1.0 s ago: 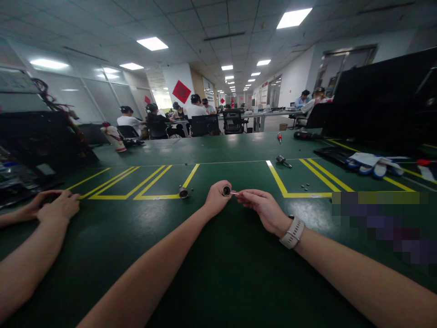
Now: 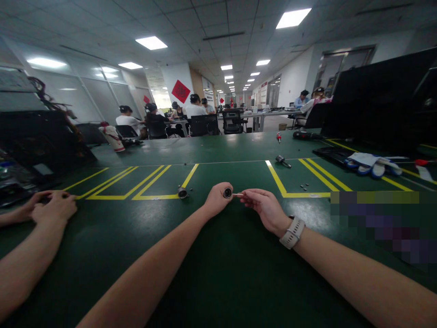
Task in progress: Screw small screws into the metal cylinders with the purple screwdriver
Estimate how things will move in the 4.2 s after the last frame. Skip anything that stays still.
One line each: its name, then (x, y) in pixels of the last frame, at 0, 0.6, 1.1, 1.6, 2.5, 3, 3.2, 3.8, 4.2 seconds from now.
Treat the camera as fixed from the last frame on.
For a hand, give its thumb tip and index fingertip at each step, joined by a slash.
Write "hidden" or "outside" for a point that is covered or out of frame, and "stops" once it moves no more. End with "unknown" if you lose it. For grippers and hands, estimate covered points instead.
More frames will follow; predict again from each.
purple screwdriver: (247, 196) (249, 197) (251, 197) (252, 198) (256, 198) (254, 197) (252, 201) (249, 197) (248, 195)
left hand: (233, 195)/(232, 196) (237, 200)/(234, 200) (236, 199)/(233, 198) (234, 197)/(232, 196) (237, 205)/(236, 203) (236, 201)/(234, 198) (235, 198)/(233, 198) stops
right hand: (245, 192)/(242, 193) (248, 191)/(246, 193) (251, 192)/(250, 193) (251, 194)/(250, 197) (255, 195)/(253, 198) (258, 190)/(256, 195) (246, 197)/(244, 202) (248, 192)/(246, 196) (247, 190)/(245, 194)

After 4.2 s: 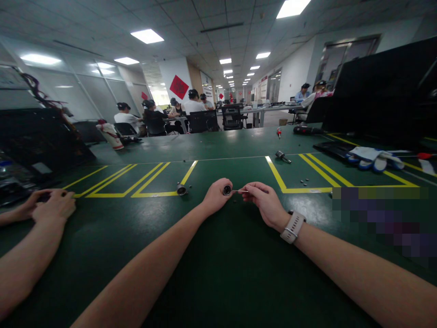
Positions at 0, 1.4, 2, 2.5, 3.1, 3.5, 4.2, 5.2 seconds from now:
purple screwdriver: (247, 191) (247, 198) (250, 195) (248, 192) (249, 193) (248, 193) (251, 194) (261, 189)
left hand: (233, 192)/(231, 192) (233, 194)/(232, 195) (233, 194)/(232, 195) (235, 193)/(232, 194) (233, 194)/(232, 196) (232, 194)/(232, 197) (232, 194)/(232, 194) (243, 203)/(245, 192)
right hand: (245, 186)/(243, 190) (238, 197)/(236, 202) (241, 193)/(241, 197) (247, 186)/(244, 190) (247, 187)/(245, 190) (246, 188)/(245, 190) (252, 189)/(252, 191) (264, 183)/(266, 184)

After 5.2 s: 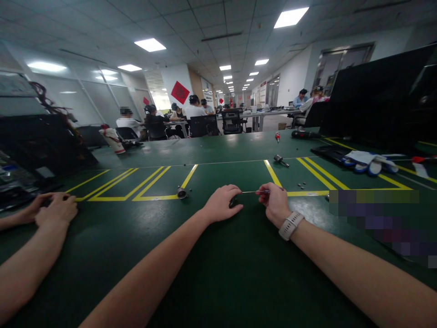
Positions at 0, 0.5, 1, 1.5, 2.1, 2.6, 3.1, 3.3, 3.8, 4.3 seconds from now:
purple screwdriver: (259, 192) (261, 189) (258, 193) hidden hidden hidden (274, 207) (266, 229) (261, 244) (298, 231)
metal cylinder with shaft: (280, 160) (280, 160) (280, 160) (280, 160) (275, 165) (271, 169) (256, 210) (253, 237) (216, 224) (224, 228)
left hand: (242, 206)/(243, 195) (237, 204)/(235, 206) (197, 218)/(192, 223) (194, 215)/(189, 211) (217, 232)/(218, 229) (219, 237)/(211, 245) (239, 248)/(239, 220) (249, 252)/(251, 230) (225, 221)/(221, 219) (228, 230)/(230, 220)
right hand: (261, 187)/(263, 187) (266, 185)/(265, 185) (259, 178)/(256, 190) (291, 178)/(293, 174) unknown

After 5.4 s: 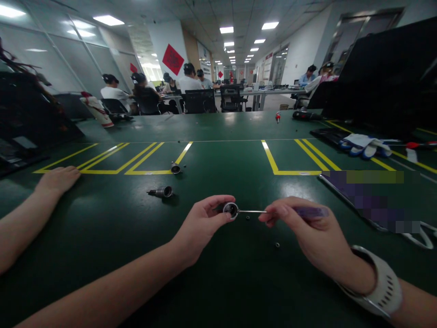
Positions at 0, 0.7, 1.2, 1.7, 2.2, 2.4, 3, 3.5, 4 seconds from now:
purple screwdriver: (287, 212) (271, 259) (264, 267) (293, 211) (289, 214) (286, 215) (285, 217) (274, 248) (273, 255)
metal cylinder with shaft: (230, 211) (231, 219) (230, 220) (227, 213) (228, 212) (227, 210) (233, 214) (235, 224) (234, 224)
small dark screw: (277, 245) (277, 245) (277, 245) (277, 245) (277, 245) (275, 242) (238, 215) hidden hidden
left hand: (236, 216)/(235, 200) (239, 218)/(240, 205) (236, 218)/(239, 206) (233, 218)/(234, 202) (233, 216)/(232, 202) (231, 216)/(233, 200) (236, 219)/(238, 205) (239, 226)/(243, 214) (237, 223)/(243, 213)
right hand: (276, 210)/(266, 214) (258, 258)/(248, 253) (252, 262)/(244, 257) (272, 208)/(282, 230) (268, 213)/(281, 233) (268, 212)/(279, 231) (274, 215)/(265, 219) (262, 251)/(251, 248) (263, 256)/(254, 255)

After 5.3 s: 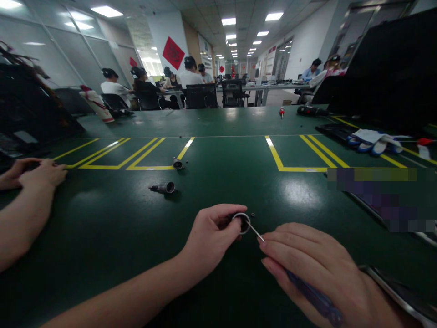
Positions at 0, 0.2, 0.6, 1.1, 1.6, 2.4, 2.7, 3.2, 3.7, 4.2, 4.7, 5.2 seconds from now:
purple screwdriver: (286, 269) (286, 273) (283, 275) (323, 237) (284, 202) (280, 205) (306, 218) (287, 248) (285, 258) (286, 263) (291, 265) (278, 183)
metal cylinder with shaft: (240, 222) (240, 222) (240, 224) (236, 219) (236, 202) (242, 208) (240, 208) (243, 219) (240, 224) (239, 224) (238, 221) (239, 188)
small dark screw: (253, 215) (253, 215) (253, 215) (253, 215) (253, 215) (255, 214) (257, 207) hidden hidden hidden hidden hidden
left hand: (245, 221)/(250, 210) (244, 220)/(251, 210) (244, 221)/(251, 212) (241, 216)/(246, 207) (239, 209)/(235, 195) (246, 215)/(242, 199) (243, 215)/(238, 197) (245, 221)/(244, 208) (241, 221)/(245, 215) (243, 220)/(247, 213) (243, 219)/(245, 209) (243, 196)/(244, 185)
right hand: (275, 260)/(263, 262) (275, 261)/(263, 266) (271, 263)/(261, 264) (294, 224)/(281, 228) (274, 193)/(271, 204) (267, 198)/(266, 209) (289, 214)/(280, 221) (276, 250)/(265, 243) (272, 258)/(263, 257) (272, 261)/(263, 264) (278, 265)/(262, 258) (269, 182)/(265, 182)

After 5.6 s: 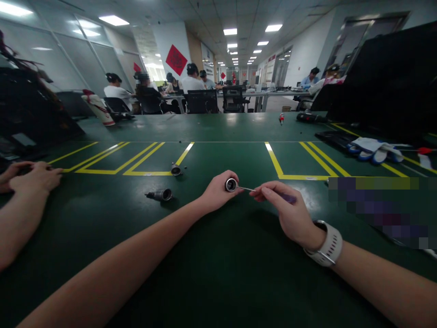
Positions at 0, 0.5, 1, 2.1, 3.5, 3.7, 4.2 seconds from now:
purple screwdriver: (269, 194) (263, 202) (263, 199) (262, 195) (263, 195) (264, 194) (267, 194)
metal cylinder with shaft: (231, 185) (233, 192) stops
right hand: (263, 191)/(256, 192) (253, 201)/(248, 200) (255, 196)/(249, 196) (257, 193)/(251, 194) (256, 192)/(251, 195) (259, 191)/(255, 195) (263, 190)/(260, 195)

